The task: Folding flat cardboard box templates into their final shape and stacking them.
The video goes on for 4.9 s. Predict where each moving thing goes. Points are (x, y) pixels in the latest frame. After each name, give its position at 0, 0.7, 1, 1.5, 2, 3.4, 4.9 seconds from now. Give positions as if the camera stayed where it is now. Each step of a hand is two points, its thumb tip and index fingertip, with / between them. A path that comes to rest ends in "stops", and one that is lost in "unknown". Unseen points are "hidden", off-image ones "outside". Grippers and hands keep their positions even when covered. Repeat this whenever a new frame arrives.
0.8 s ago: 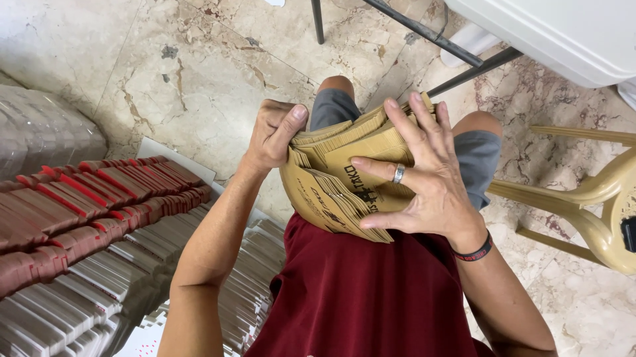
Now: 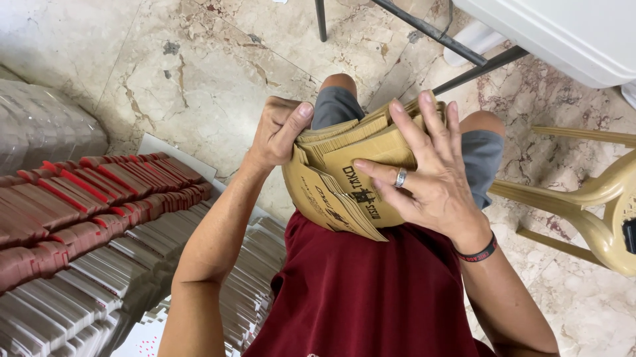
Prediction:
bundle of flat brown cardboard box templates: (356, 169) (353, 166) (353, 165) (354, 165) (354, 167) (358, 166) (367, 157)
left hand: (311, 105)/(286, 136) (312, 105)/(287, 135) (311, 108)/(286, 137) (311, 109)/(286, 137) (316, 108)/(291, 137) (317, 111)/(291, 140) (368, 98)/(346, 110)
right hand: (371, 177)/(353, 160) (358, 215)/(358, 162) (361, 214)/(358, 162) (361, 212)/(358, 163) (375, 172)/(348, 164) (362, 213)/(353, 168) (401, 153)/(442, 67)

